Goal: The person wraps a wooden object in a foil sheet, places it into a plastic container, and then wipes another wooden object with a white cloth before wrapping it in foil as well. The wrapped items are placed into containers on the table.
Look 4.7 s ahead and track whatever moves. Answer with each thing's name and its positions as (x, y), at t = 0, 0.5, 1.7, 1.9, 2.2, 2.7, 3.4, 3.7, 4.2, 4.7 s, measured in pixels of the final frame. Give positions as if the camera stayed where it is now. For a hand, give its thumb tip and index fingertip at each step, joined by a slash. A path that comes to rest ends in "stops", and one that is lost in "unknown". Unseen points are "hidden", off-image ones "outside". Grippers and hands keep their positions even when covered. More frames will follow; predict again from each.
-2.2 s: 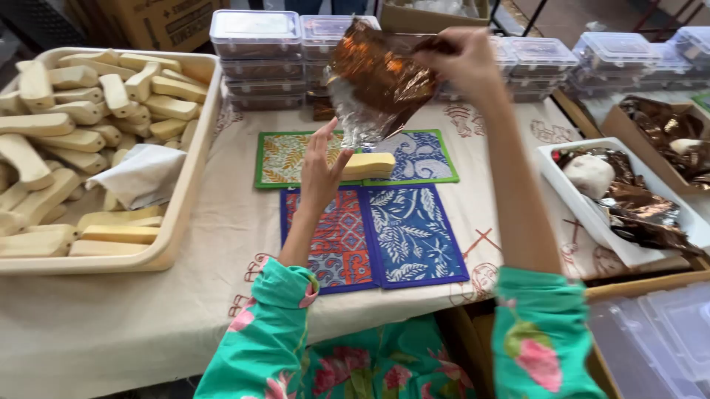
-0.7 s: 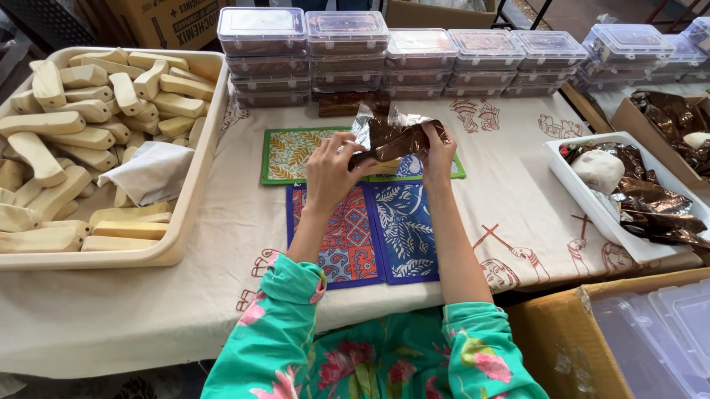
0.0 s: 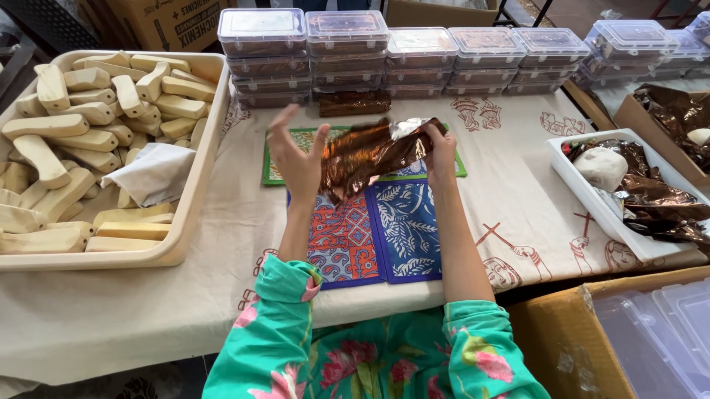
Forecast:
copper and silver foil sheet: (372, 155) (358, 156) (374, 136) (366, 155) (364, 152) (369, 164) (320, 136) (316, 141) (355, 167) (357, 149)
pale wooden handles: (369, 164) (369, 164) (369, 164) (369, 164) (369, 164) (369, 164) (369, 164) (365, 162) (392, 142) (367, 158)
left hand: (327, 125)/(294, 109) (334, 130)/(332, 133) (359, 158)/(359, 127) (345, 135)/(341, 136) (341, 129)/(334, 134) (340, 131)/(315, 114) (307, 128)/(279, 108) (317, 141)/(299, 119) (337, 174)/(340, 153) (384, 192)/(355, 157)
right hand: (430, 123)/(429, 124) (371, 159)/(385, 129) (404, 131)/(409, 107) (427, 116)/(399, 122) (384, 137)/(386, 125) (409, 119)/(404, 120) (394, 137)/(415, 119) (372, 175)/(376, 142) (394, 159)/(403, 135) (386, 163)/(383, 146)

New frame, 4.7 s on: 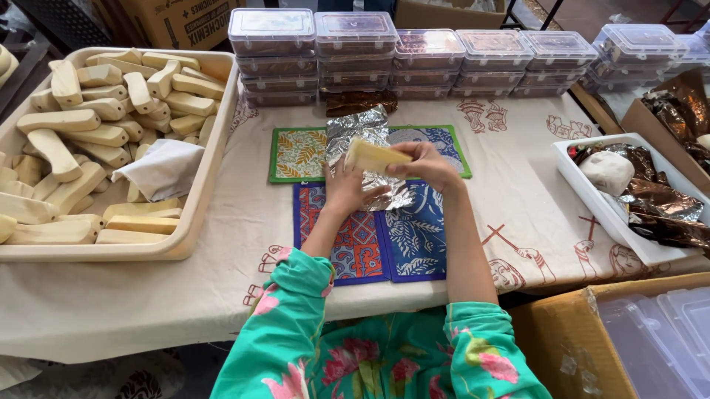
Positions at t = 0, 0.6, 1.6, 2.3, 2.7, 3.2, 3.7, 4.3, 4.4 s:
copper and silver foil sheet: (364, 150) (359, 150) (363, 144) (368, 142) (368, 141) (365, 135) (361, 142) (365, 144) (366, 147)
pale wooden handles: (377, 157) (374, 180) (377, 185) (376, 180) stops
left hand: (389, 193)/(361, 157) (367, 197)/(368, 169) (369, 199)/(371, 173) (370, 197)/(368, 166) (368, 199)/(361, 153) (378, 216)/(374, 200) (373, 210)/(370, 205) (383, 191)/(372, 173) (377, 202)/(369, 165)
right hand: (393, 163)/(390, 146) (382, 183)/(383, 175) (379, 161)/(384, 146) (382, 201)/(373, 168) (381, 202)/(376, 171) (383, 199)/(377, 168) stops

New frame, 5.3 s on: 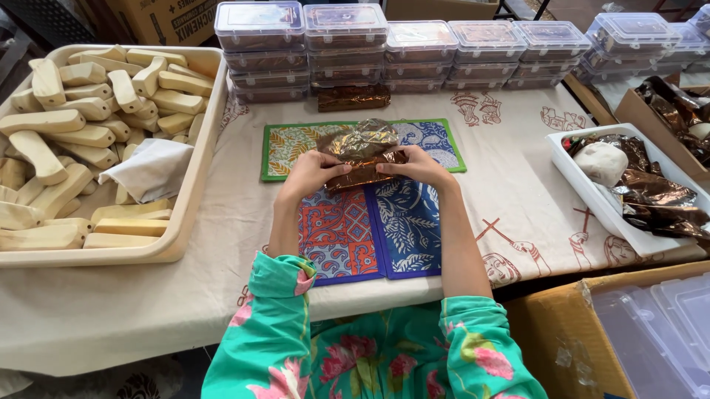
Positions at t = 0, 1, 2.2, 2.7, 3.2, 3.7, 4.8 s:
left hand: (349, 170)/(342, 165) (347, 162)/(334, 148) (358, 165)/(331, 127) (359, 166)/(319, 106) (350, 165)/(328, 113) (376, 184)/(368, 166) (380, 187)/(366, 169)
right hand: (378, 170)/(380, 162) (380, 164)/(379, 165) (379, 163)/(395, 133) (377, 166)/(386, 115) (378, 166)/(377, 123) (379, 163)/(378, 124) (384, 163)/(391, 129)

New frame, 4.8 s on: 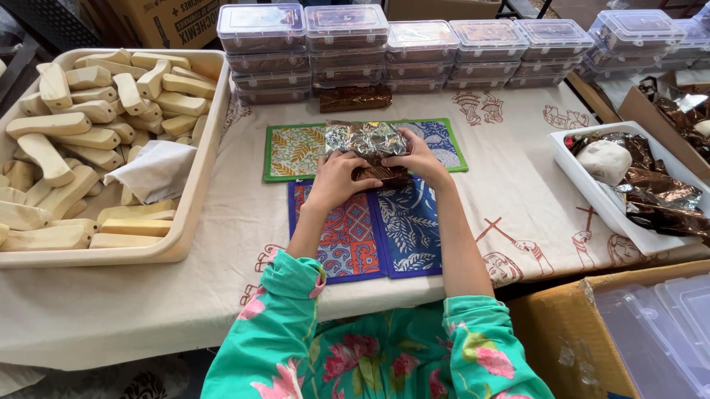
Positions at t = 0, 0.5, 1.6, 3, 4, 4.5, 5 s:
copper and silver foil sheet: (369, 151) (369, 152) (367, 162) (366, 175) (374, 173) stops
left hand: (380, 186)/(366, 168) (380, 183)/(366, 168) (349, 165)/(339, 157) (353, 174)/(348, 161) (363, 178)/(362, 163) (358, 166)/(355, 164) (361, 180)/(355, 157)
right hand: (385, 162)/(391, 128) (380, 157)/(384, 153) (381, 167)/(385, 159) (381, 169)/(379, 165) (383, 164)/(375, 153) (379, 168)/(377, 161) (380, 159)/(380, 153)

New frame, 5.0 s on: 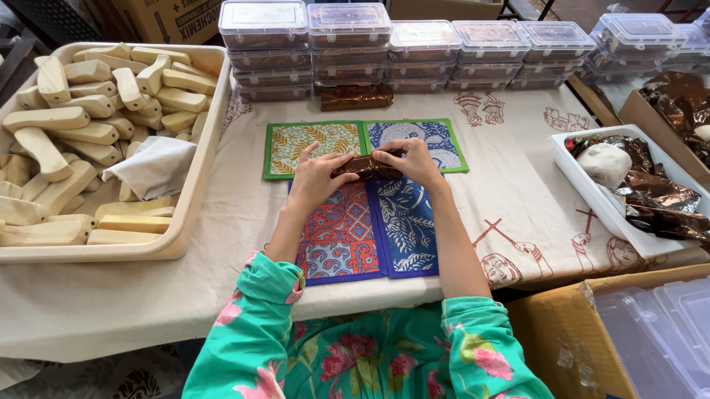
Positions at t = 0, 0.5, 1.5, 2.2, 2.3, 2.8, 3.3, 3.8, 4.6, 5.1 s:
copper and silver foil sheet: (368, 167) (369, 156) (372, 68) (366, 67) (364, 65) (373, 57) (373, 54) (377, 64) (387, 70) (387, 70)
left hand: (358, 177)/(352, 154) (356, 158)/(354, 146) (358, 95)/(351, 92) (334, 95)/(333, 93) (328, 97)/(329, 92) (355, 94)/(351, 85) (350, 88)/(347, 80) (373, 106)/(373, 96) (663, 241)/(682, 229) unknown
right hand: (377, 156)/(377, 150) (381, 154)/(378, 138) (380, 93)/(382, 85) (382, 85)/(392, 84) (382, 83)/(391, 82) (391, 77)/(396, 75) (395, 71)/(401, 71) (388, 91)/(398, 76) (374, 149)/(379, 138) (377, 148)/(379, 140)

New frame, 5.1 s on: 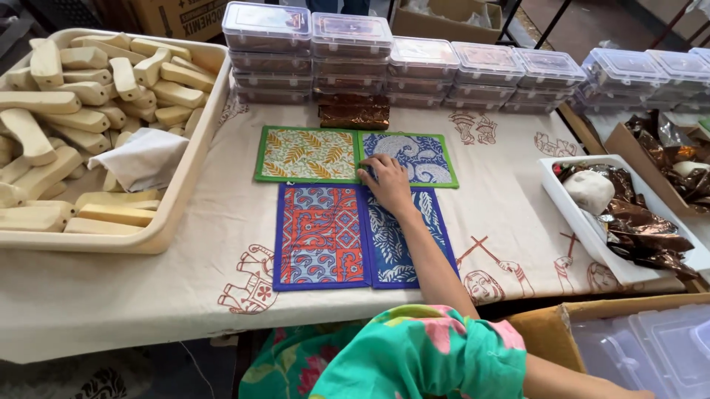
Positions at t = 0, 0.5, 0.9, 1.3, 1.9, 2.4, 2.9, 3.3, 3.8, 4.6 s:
clear plastic lidded container: hidden hidden (366, 130) (364, 152) (377, 168) (369, 164) (364, 157) (361, 163) (374, 152) (375, 157)
right hand: (358, 172)/(362, 163) (354, 176)/(362, 156) (407, 145)/(402, 140) (404, 145)/(406, 137) (391, 149)/(405, 133) (405, 152)/(414, 141) (376, 183)/(388, 133) (384, 197)/(380, 153) (404, 149)/(404, 139) (406, 148)/(418, 128)

